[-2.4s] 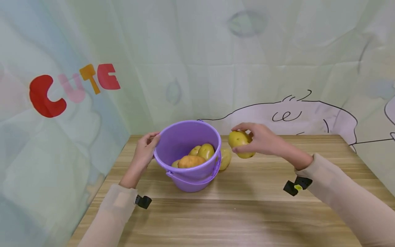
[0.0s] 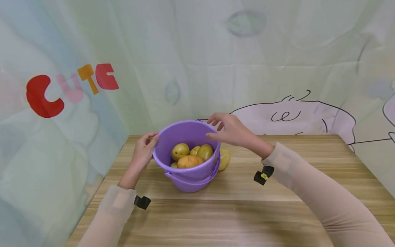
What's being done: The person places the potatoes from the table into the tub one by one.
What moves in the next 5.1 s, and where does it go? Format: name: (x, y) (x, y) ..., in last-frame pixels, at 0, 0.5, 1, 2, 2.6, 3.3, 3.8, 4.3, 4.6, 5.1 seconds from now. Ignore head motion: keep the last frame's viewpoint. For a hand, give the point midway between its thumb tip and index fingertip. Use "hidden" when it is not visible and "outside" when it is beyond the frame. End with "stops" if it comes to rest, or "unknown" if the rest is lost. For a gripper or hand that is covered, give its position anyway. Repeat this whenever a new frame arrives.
pale yellow oblong potato: (224, 159) (224, 159) (224, 159) (224, 159) (223, 157) (222, 157) (223, 156) (226, 152) (230, 149) (234, 143)
right hand: (200, 130) (211, 131) (216, 139) (213, 153) (210, 157) (209, 157) (211, 157) (217, 154) (221, 151) (223, 146)

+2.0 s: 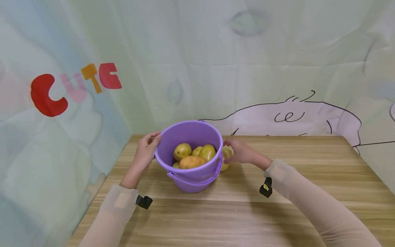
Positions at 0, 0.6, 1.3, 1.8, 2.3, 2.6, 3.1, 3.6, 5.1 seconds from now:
pale yellow oblong potato: (226, 158) (225, 157) (224, 158) (225, 156) (229, 153) (233, 150) (237, 144) (238, 135) (208, 122)
right hand: (215, 154) (212, 157) (211, 158) (213, 157) (220, 154) (223, 151) (225, 146) (227, 136) (196, 122)

